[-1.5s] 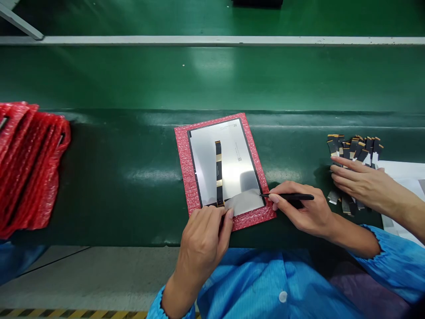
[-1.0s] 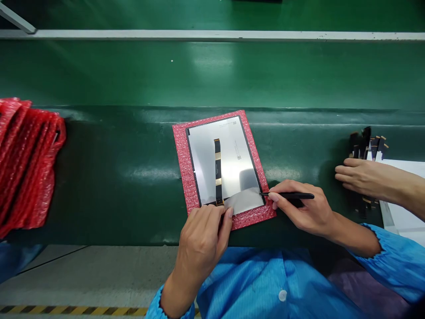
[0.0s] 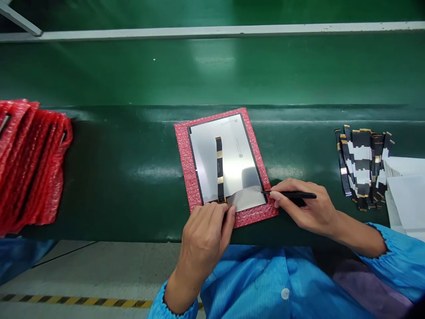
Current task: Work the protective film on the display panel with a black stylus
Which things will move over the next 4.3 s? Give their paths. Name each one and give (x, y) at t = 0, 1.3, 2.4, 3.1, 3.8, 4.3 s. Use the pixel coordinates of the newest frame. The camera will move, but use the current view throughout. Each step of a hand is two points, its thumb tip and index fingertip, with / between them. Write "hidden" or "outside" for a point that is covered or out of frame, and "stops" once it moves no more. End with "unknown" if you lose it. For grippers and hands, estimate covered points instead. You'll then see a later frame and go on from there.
black tweezer-like stylus: (292, 194) (291, 192) (272, 202) (271, 203) (270, 182) (272, 193)
left hand: (236, 212)/(230, 218) (238, 212)/(229, 218) (237, 209)/(229, 216) (227, 213)/(219, 209) (246, 228)/(249, 208) (240, 228)/(239, 205)
right hand: (275, 197)/(271, 196) (275, 196)/(270, 192) (278, 220)/(254, 229) (281, 219)/(254, 226) (278, 196)/(249, 190) (286, 204)/(254, 208)

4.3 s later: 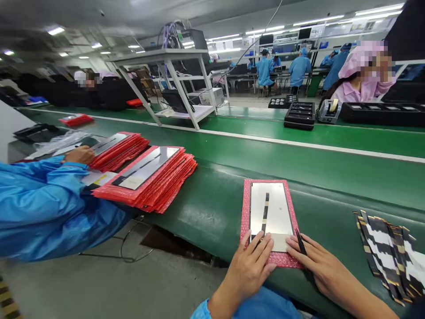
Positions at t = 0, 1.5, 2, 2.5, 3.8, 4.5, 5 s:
black tweezer-like stylus: (301, 245) (295, 250) (304, 273) (321, 283) (303, 276) (314, 256) (301, 257)
gray film strip: (279, 242) (276, 239) (276, 240) (288, 249) (287, 247) (283, 247) (283, 247)
right hand: (314, 265)/(288, 252) (303, 275)/(281, 253) (302, 281)/(286, 265) (315, 297)/(298, 277) (297, 285)/(288, 266) (302, 265)/(296, 246) (297, 271)/(283, 250)

